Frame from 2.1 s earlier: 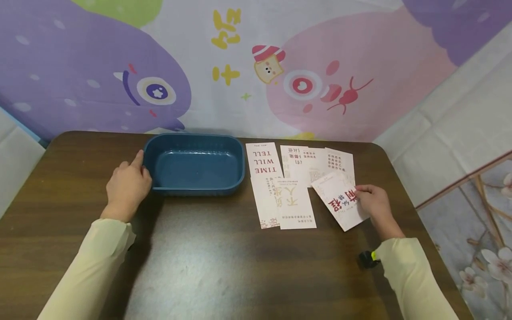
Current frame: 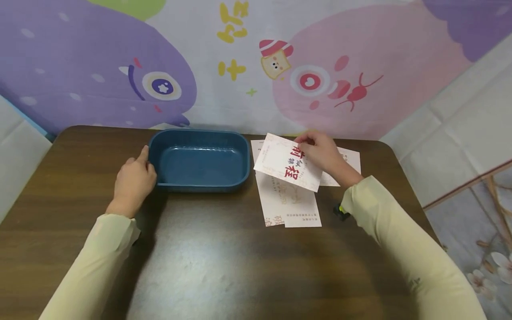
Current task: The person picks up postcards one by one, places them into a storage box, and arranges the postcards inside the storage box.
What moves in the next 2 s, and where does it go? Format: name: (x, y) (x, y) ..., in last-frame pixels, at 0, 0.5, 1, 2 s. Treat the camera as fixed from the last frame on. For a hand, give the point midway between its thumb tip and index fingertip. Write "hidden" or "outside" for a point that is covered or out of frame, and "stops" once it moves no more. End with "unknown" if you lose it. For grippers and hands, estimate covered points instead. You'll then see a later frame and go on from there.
postcard with large red Chinese characters: (290, 162) (273, 155) (261, 154) (240, 155)
right hand: (293, 144) (276, 136) (263, 135) (242, 136)

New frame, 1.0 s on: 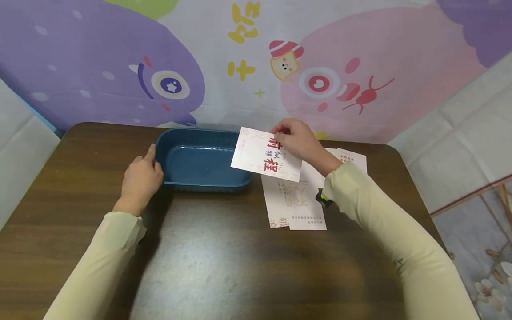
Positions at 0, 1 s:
postcard with large red Chinese characters: (268, 155) (247, 155)
right hand: (270, 136) (250, 137)

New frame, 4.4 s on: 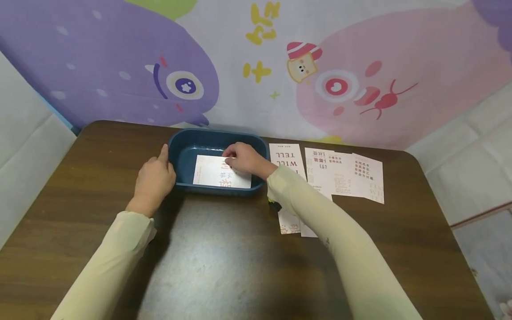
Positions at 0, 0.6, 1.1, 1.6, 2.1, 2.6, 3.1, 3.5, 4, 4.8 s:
postcard with large gold Chinese characters: (307, 230) (307, 230) (307, 230) (307, 230) (307, 230) (307, 230) (307, 230) (307, 230) (307, 230) (340, 217)
right hand: (224, 159) (225, 163) (225, 163) (225, 163) (235, 151) (263, 155) (297, 160) (311, 169) (325, 181) (325, 200)

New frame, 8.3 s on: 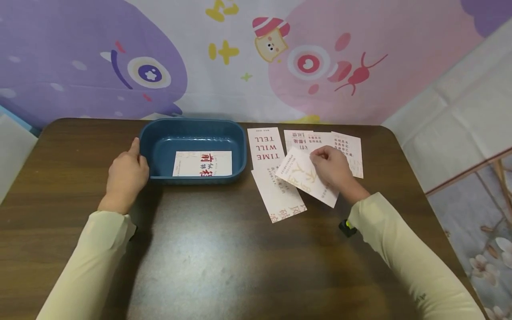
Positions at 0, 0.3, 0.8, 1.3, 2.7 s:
postcard with large gold Chinese characters: (310, 177) (309, 171) (301, 162) (289, 156) (252, 146)
right hand: (307, 156) (302, 151) (289, 142) (276, 137) (239, 127)

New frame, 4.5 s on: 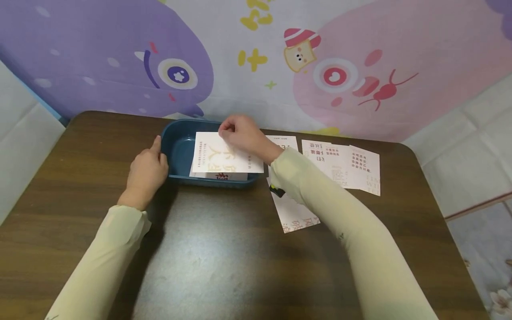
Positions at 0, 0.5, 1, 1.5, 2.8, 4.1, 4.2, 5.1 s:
postcard with large gold Chinese characters: (228, 153) (222, 154) (219, 158) (217, 161) (217, 168) stops
right hand: (219, 134) (214, 136) (213, 139) (211, 143) (216, 157) (226, 151) (230, 149) (260, 153)

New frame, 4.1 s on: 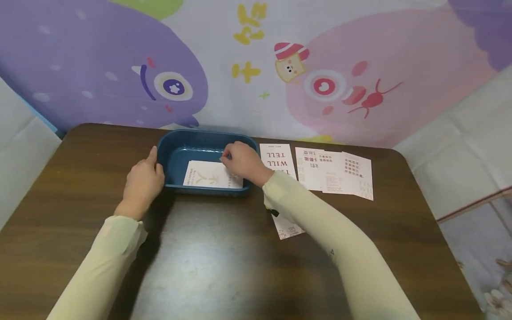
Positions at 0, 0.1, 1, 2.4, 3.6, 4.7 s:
postcard with small text and patterned border: (286, 223) (286, 223) (286, 223) (286, 223) (294, 208) (302, 206)
right hand: (222, 158) (225, 157) (254, 160) (290, 179) (290, 191) (294, 179)

